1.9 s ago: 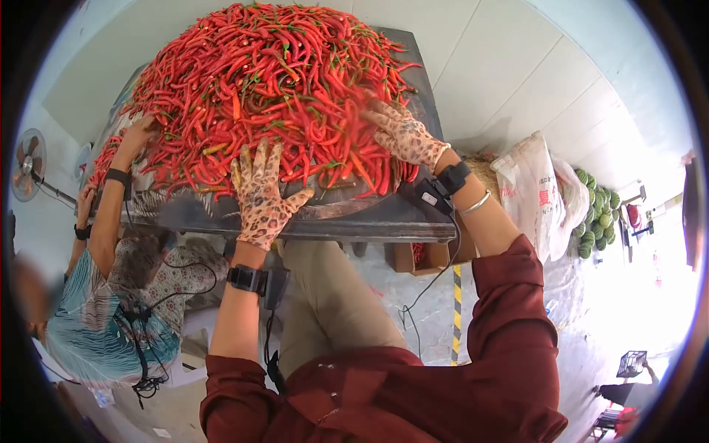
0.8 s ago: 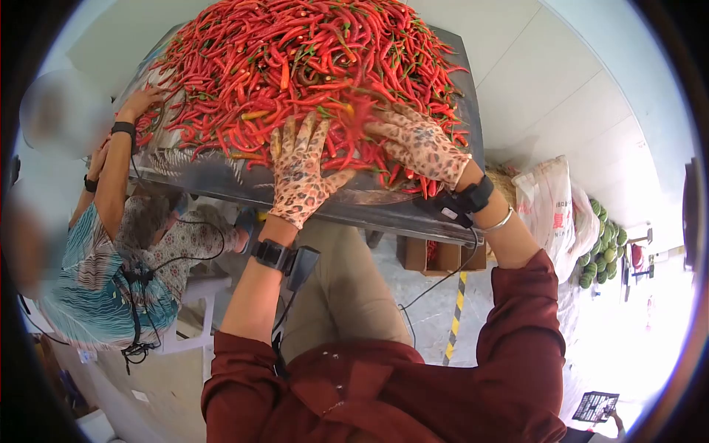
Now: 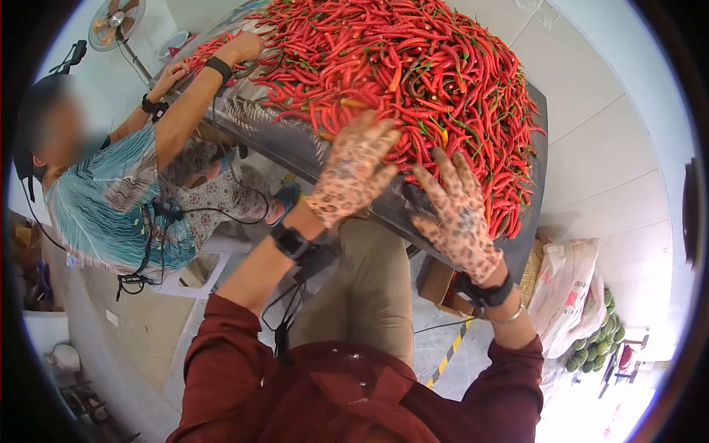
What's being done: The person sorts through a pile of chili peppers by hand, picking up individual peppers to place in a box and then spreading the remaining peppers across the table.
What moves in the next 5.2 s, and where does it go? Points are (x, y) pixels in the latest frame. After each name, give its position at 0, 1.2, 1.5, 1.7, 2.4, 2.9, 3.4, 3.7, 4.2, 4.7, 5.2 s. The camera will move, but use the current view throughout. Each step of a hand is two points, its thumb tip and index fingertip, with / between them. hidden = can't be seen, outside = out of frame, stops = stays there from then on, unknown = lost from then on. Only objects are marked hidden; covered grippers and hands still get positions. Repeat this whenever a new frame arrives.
pile of red chili peppers: (399, 89) (407, 83) (414, 85) (410, 88) (418, 85) (426, 84) (426, 84) (426, 84) (426, 84) (412, 91) (429, 85)
curved red chili pepper: hidden hidden hidden hidden hidden hidden (398, 154) (374, 175) (361, 199) (361, 195) (367, 191)
left hand: (393, 170)/(395, 129) (266, 78)/(263, 56) (316, 109)/(311, 63) (361, 159)/(377, 111) (317, 58)/(321, 47) (318, 54)/(313, 47) (392, 146)/(402, 133) (346, 134)/(352, 113) (320, 96)/(319, 82) (278, 68)/(270, 57) (322, 95)/(320, 65)
right hand: (421, 219)/(420, 168) (384, 184)/(378, 147) (392, 178)/(386, 143) (400, 177)/(397, 139) (402, 171)/(402, 139) (421, 160)/(422, 128) (407, 152)/(383, 135) (374, 175)/(354, 182) (362, 199)/(344, 208) (361, 194)/(341, 203) (368, 193)/(342, 195)

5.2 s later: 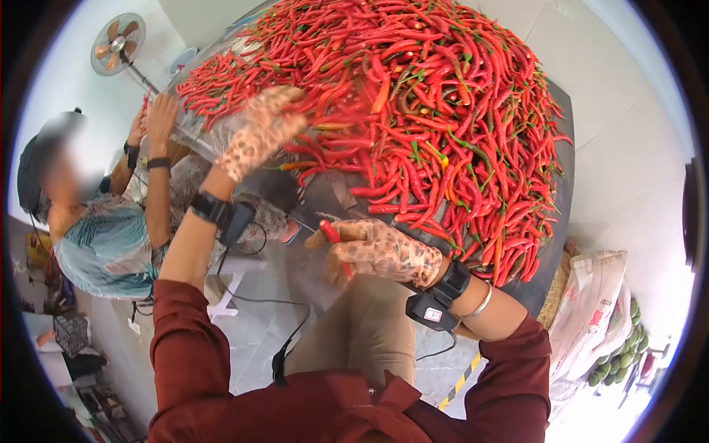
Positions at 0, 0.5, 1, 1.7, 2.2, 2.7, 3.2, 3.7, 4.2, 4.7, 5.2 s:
curved red chili pepper: (339, 247) (361, 245) (358, 248) (354, 246) (354, 246) (354, 246) (353, 246) (353, 247) (354, 247) (355, 244) (375, 225)
red chili pepper with green stem: hidden hidden hidden hidden hidden hidden hidden hidden hidden (290, 101) (362, 175)
left hand: (299, 124)/(294, 88) (338, 163)/(346, 124) (320, 140)/(318, 103) (282, 99)/(281, 87) (275, 98)/(274, 92) (286, 96)/(284, 89) (291, 98)/(290, 91) (279, 99)/(278, 97) (302, 94)/(285, 86) (292, 106)/(294, 104) (359, 201)/(351, 187)
right hand: (336, 254)/(315, 249) (343, 242)/(327, 246) (343, 238)/(324, 248) (340, 238)/(321, 244) (339, 237)/(321, 242) (338, 239)/(320, 244) (337, 239)/(320, 246) (340, 236)/(320, 241) (340, 236)/(319, 240) (346, 230)/(322, 235) (395, 189)/(345, 193)

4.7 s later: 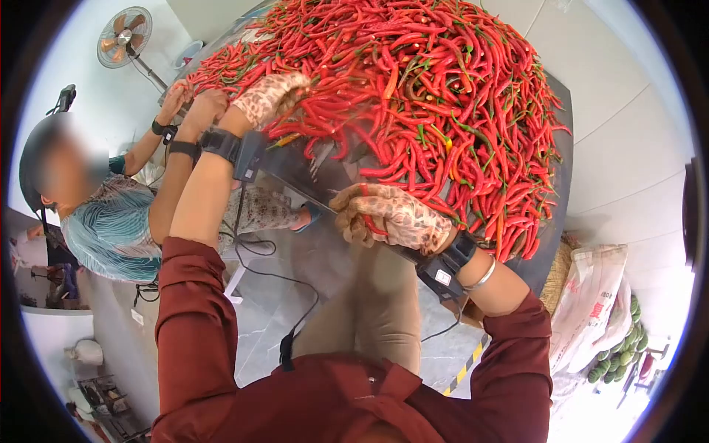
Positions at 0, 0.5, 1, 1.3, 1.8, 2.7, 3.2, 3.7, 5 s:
pile of red chili peppers: (412, 97) (412, 97) (412, 97) (412, 97) (412, 97) (412, 97) (412, 97) (409, 82) (414, 92)
curved red chili pepper: (367, 214) (386, 197) (387, 195) (389, 193) (466, 342) hidden hidden hidden hidden
red chili pepper with green stem: (304, 86) (374, 152) (386, 183) (393, 170) (477, 318) hidden hidden hidden hidden
left hand: (306, 91)/(307, 90) (371, 175)/(363, 163) (402, 194)/(383, 166) (327, 196)/(327, 166) (310, 152)/(324, 139) (319, 158)/(322, 139) (343, 169)/(347, 143) (376, 157)/(368, 107) (301, 97)/(300, 84)
right hand: (359, 200)/(336, 207) (404, 162)/(358, 167) (423, 149)/(354, 161) (424, 150)/(365, 158) (476, 327)/(458, 316) (508, 328)/(504, 323) (494, 311)/(488, 295) (457, 271)/(464, 233) (362, 249)/(347, 217)

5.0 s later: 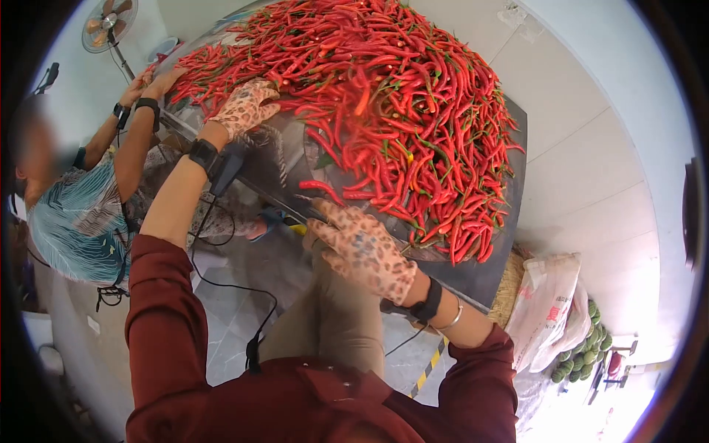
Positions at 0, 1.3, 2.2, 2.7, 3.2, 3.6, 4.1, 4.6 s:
pile of red chili peppers: (379, 100) (379, 100) (379, 100) (379, 100) (380, 91) (378, 113) (384, 122) (394, 118)
slender red chili pepper: (275, 89) (376, 199) (504, 328) hidden hidden hidden hidden hidden
orange-red chili pepper: (362, 102) (362, 102) (362, 102) (362, 102) (362, 102) (362, 102) (362, 102) (335, 119)
left hand: (276, 105)/(276, 92) (306, 234)/(328, 222) (343, 203)/(356, 192) (357, 214)/(366, 201) (391, 170)/(394, 135) (352, 167)/(358, 141) (300, 142)/(308, 120) (325, 133)/(338, 113)
right hand: (330, 250)/(317, 220) (402, 217)/(402, 206) (508, 340)/(508, 339) (526, 301)/(521, 288) (433, 151)/(404, 143) (341, 221)/(314, 222) (329, 192)/(305, 184) (330, 190)/(304, 184)

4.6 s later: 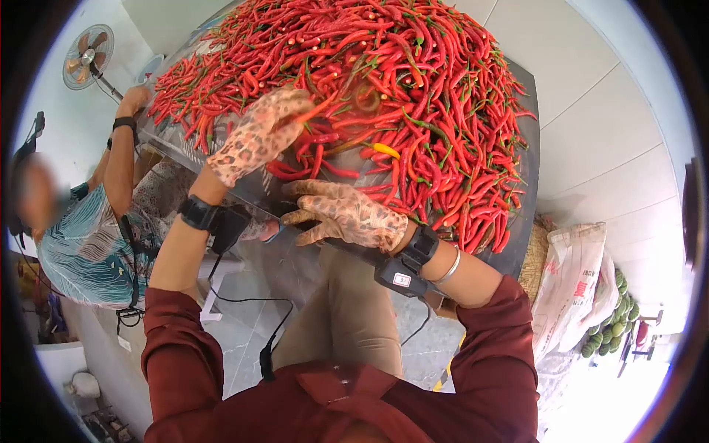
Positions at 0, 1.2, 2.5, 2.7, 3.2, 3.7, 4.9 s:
pile of red chili peppers: (374, 100) (371, 87) (360, 101) (358, 103) (356, 98) (367, 101) (370, 105)
left hand: (299, 131)/(311, 106) (359, 85)/(349, 70) (273, 97)/(280, 83) (264, 144)/(250, 106) (280, 167)/(264, 112) (317, 114)/(323, 98) (323, 104)/(316, 97)
right hand: (306, 197)/(284, 191) (306, 202)/(283, 206) (306, 202)/(282, 201) (307, 202)/(281, 202) (307, 199)/(283, 201) (307, 200)/(283, 202) (308, 202)/(283, 207)

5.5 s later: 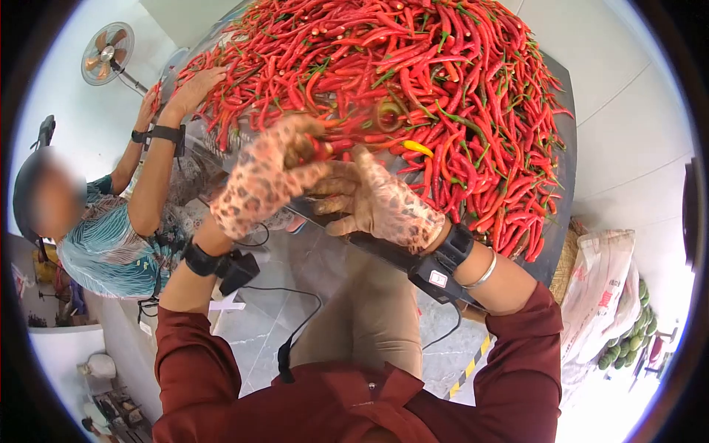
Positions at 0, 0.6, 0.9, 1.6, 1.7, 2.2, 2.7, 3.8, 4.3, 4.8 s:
pile of red chili peppers: (399, 97) (396, 90) stops
short red chili pepper: (318, 148) (345, 205) (343, 206) (344, 208) (344, 209) (342, 209) (340, 211) (338, 213) (345, 192) (342, 196)
small green chili pepper: hidden hidden hidden hidden hidden hidden hidden (315, 54) (320, 99) (327, 132)
left hand: (329, 172)/(326, 136) (314, 91)/(316, 66) (296, 91)/(297, 73) (307, 60)/(286, 30) (313, 66)/(293, 41) (321, 61)/(321, 48) (351, 45)/(339, 38) (291, 70)/(303, 61) (307, 125)/(312, 105) (334, 152)/(341, 130)
right hand: (359, 145)/(313, 168) (344, 185)/(313, 187) (340, 191)/(311, 187) (340, 195)/(312, 186) (341, 193)/(311, 188) (336, 195)/(309, 193) (336, 193)/(309, 196) (335, 195)/(306, 200) (362, 147)/(314, 174) (348, 165)/(316, 179)

